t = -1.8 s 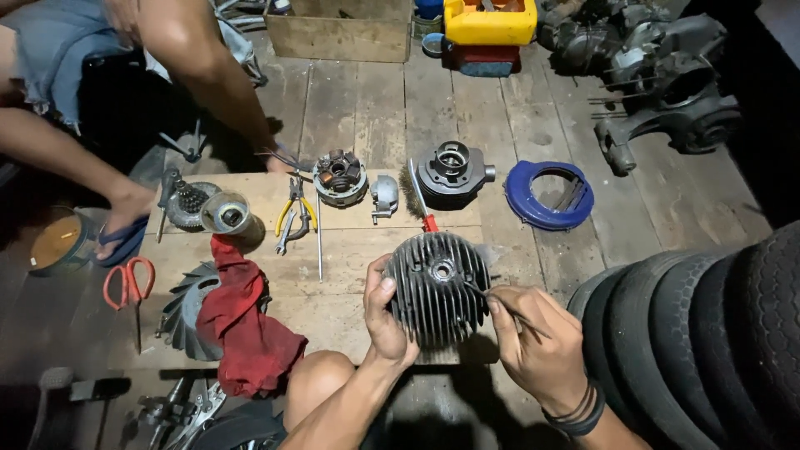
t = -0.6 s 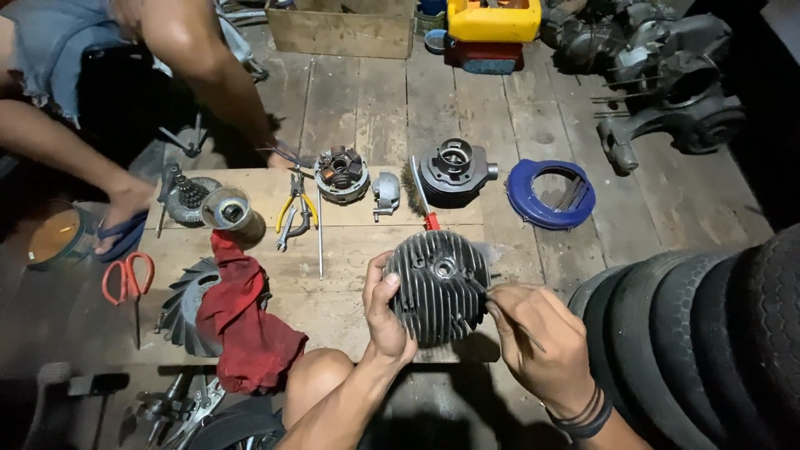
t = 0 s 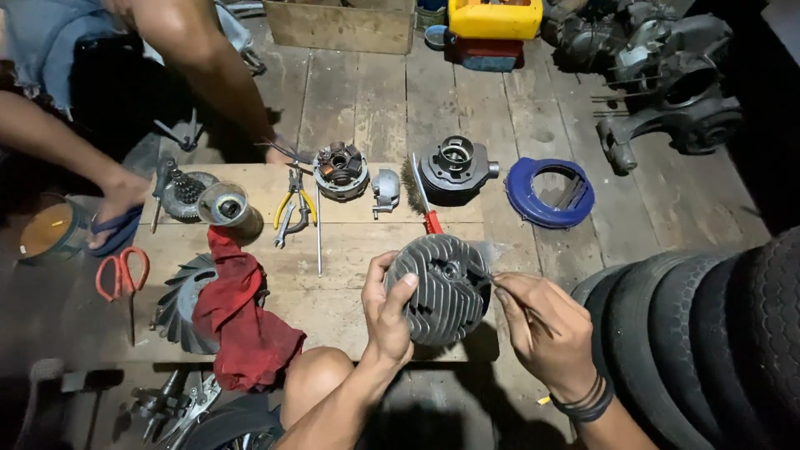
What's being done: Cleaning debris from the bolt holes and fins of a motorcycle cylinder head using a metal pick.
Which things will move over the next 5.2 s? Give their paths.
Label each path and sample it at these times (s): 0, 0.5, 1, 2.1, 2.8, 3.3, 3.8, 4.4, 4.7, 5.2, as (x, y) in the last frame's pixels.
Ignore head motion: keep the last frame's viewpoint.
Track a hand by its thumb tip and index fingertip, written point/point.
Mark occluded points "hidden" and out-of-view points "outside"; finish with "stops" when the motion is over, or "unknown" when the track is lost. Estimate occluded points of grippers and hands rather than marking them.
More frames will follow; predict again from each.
finned cylinder head: (438, 290) (441, 294) (446, 297) (453, 301) (453, 302) (452, 304) (451, 303) (453, 295) (458, 296) (482, 288)
thin metal pick: (510, 292) (504, 299) (516, 299) (522, 292) (519, 292) (519, 288) (516, 303) (523, 315) (523, 322) (639, 354)
left hand: (410, 277)/(403, 259) (420, 283)/(412, 262) (428, 286)/(417, 265) (436, 292)/(424, 268) (436, 293)/(424, 270) (436, 292)/(425, 270) (433, 291)/(424, 271) (424, 297)/(417, 266) (429, 299)/(421, 267) (426, 272)/(439, 254)
right hand: (504, 290)/(496, 285) (492, 291)/(486, 288) (502, 289)/(502, 290) (510, 281)/(505, 286) (509, 285)/(506, 289) (507, 281)/(504, 286) (503, 295)/(503, 298) (515, 306)/(508, 306) (515, 309)/(512, 317) (623, 344)/(628, 334)

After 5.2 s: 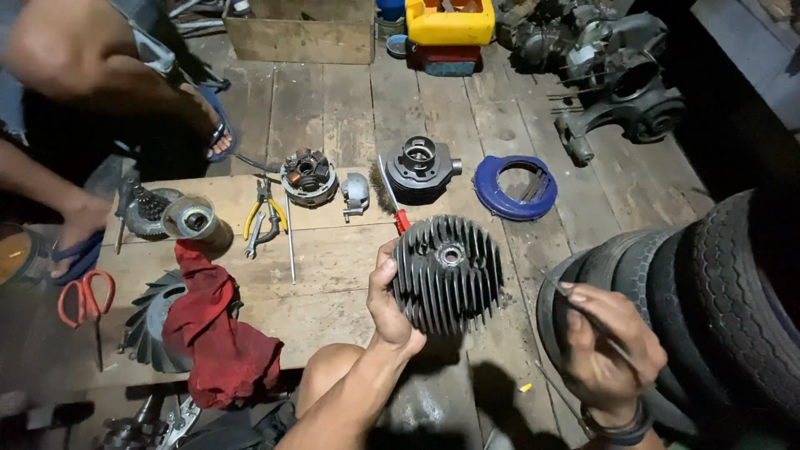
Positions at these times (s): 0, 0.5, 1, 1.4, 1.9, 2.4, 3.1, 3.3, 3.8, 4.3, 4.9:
finned cylinder head: (448, 275) (474, 264) (492, 270) (464, 271) (449, 276) (448, 284) (448, 279) (447, 278) (436, 269) (439, 273) (442, 272)
thin metal pick: (590, 319) (630, 310) (617, 289) (651, 266) (605, 263) (616, 263) (608, 264) (611, 268) (603, 269) (606, 270) (599, 270)
left hand: (392, 264)/(404, 246) (425, 256)/(432, 232) (445, 258)/(452, 238) (415, 259)/(424, 243) (393, 273)/(406, 242) (398, 290)/(404, 250) (400, 275)/(407, 246) (397, 269)/(407, 245) (388, 257)/(394, 249) (401, 253)/(399, 253) (394, 259)/(399, 255)
right hand: (576, 311)/(579, 302) (611, 296)/(615, 291) (598, 278)/(586, 279) (644, 262)/(645, 256) (604, 263)/(604, 251) (611, 265)/(612, 252) (603, 265)/(605, 252) (605, 267)/(605, 256) (602, 270)/(597, 258) (605, 272)/(603, 259) (601, 273)/(605, 264)

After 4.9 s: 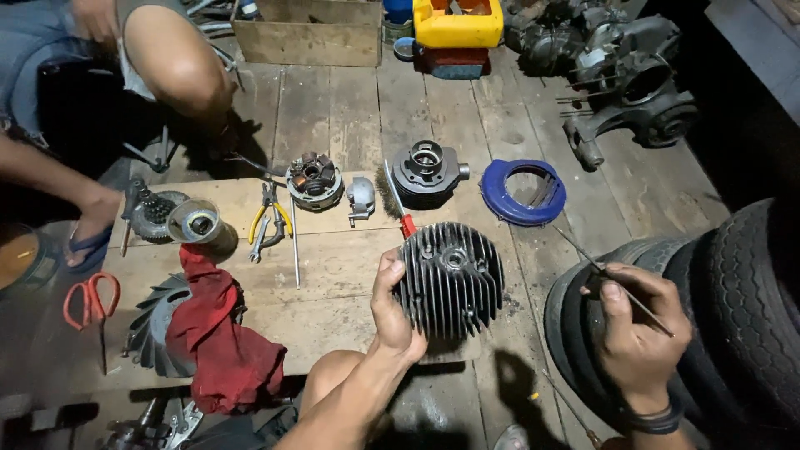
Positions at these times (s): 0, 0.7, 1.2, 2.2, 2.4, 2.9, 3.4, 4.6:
finned cylinder head: (450, 280) (459, 294) (458, 294) (486, 334) (486, 336) (490, 344) stops
thin metal pick: (612, 280) (607, 279) (610, 281) (578, 273) (574, 274) (558, 278) (575, 266) (552, 275)
left hand: (401, 265)/(406, 261) (405, 287)/(417, 257) (406, 282)/(418, 257) (447, 305)/(452, 285) (446, 305)/(454, 288) (452, 310)/(460, 294) stops
right hand: (615, 283)/(619, 274) (609, 282)/(613, 274) (611, 281)/(614, 274) (586, 262)/(580, 269) (582, 257)/(578, 269) (562, 254)/(574, 291) (578, 254)/(591, 286) (548, 255)/(566, 282)

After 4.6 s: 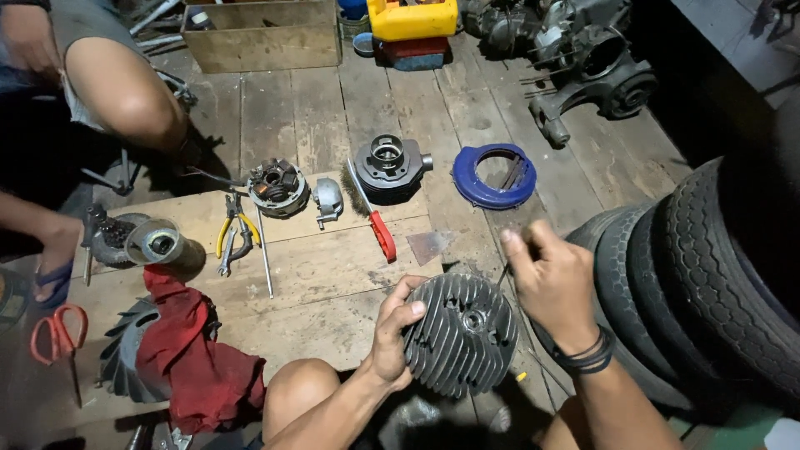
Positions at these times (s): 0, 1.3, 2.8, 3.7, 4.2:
finned cylinder head: (460, 334) (454, 329) (456, 331) (450, 328) (441, 321)
thin metal pick: (514, 256) (529, 245) (512, 265) (510, 254) (534, 244)
left hand: (421, 305)/(427, 287) (412, 300)/(419, 288) (420, 303)/(421, 288) (412, 301)/(414, 285) (394, 293)/(405, 287)
right hand: (508, 236)/(528, 262) (527, 229)/(543, 259) (502, 244)/(534, 270) (506, 234)/(520, 261) (531, 230)/(536, 253)

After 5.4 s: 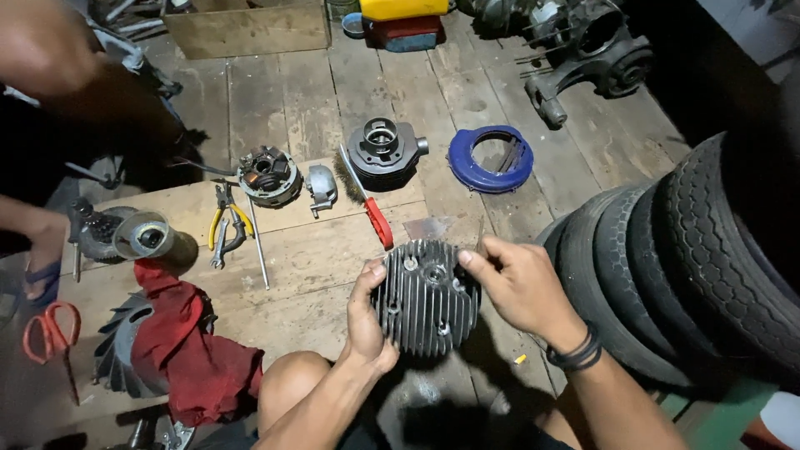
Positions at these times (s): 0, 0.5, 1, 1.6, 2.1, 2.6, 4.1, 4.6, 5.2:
finned cylinder head: (426, 297) (410, 285) (379, 270) (379, 270) (378, 268) (394, 273) (403, 272) stops
thin metal pick: (485, 260) (503, 254) (453, 320) (462, 318) (451, 308) (455, 297) (476, 317) (466, 298) (467, 302)
left hand: (382, 268)/(385, 271) (362, 260)/(386, 262) (323, 261)/(356, 258) (324, 260)/(352, 254) (323, 258)/(351, 257) (340, 259)/(366, 257) (350, 257)/(376, 255) stops
right hand: (463, 255)/(501, 277) (497, 245)/(497, 254) (445, 316)/(462, 332) (457, 321)/(455, 313) (447, 314)/(448, 308) (451, 295)/(454, 291) (472, 312)/(488, 326) (471, 306)/(479, 314) (464, 298)/(480, 311)

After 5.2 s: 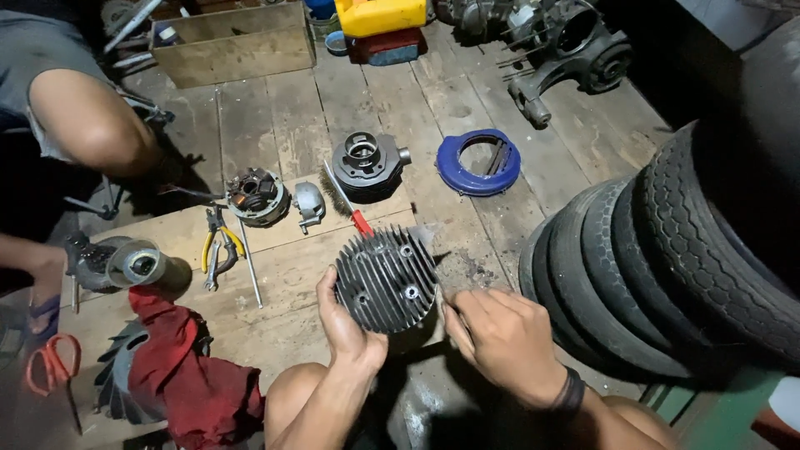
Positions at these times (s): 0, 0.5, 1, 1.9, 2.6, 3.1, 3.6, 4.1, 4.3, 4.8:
finned cylinder head: (385, 279) (380, 277) (389, 282) (371, 280) (375, 284) (384, 288) (411, 286) (425, 284) (434, 287) (440, 297)
thin metal pick: (450, 307) (454, 318) (452, 311) (426, 309) (433, 321) (441, 318) (466, 316) (486, 322) (491, 315) (563, 290)
left hand: (334, 269)/(359, 269) (326, 270)/(355, 264) (337, 273)/(359, 270) (317, 273)/(348, 266) (319, 276)/(352, 270) (328, 278)/(360, 271) (355, 271)/(389, 267) (372, 266)/(404, 267) (381, 268)/(416, 269) (390, 273)/(409, 279)
right hand: (446, 304)/(463, 315) (455, 325)/(453, 323) (444, 305)/(449, 303) (431, 325)/(421, 309) (439, 340)/(433, 326) (435, 332)/(439, 321) (461, 327)/(464, 315) (475, 332)/(487, 328) (493, 320)/(490, 317) (554, 295)/(566, 291)

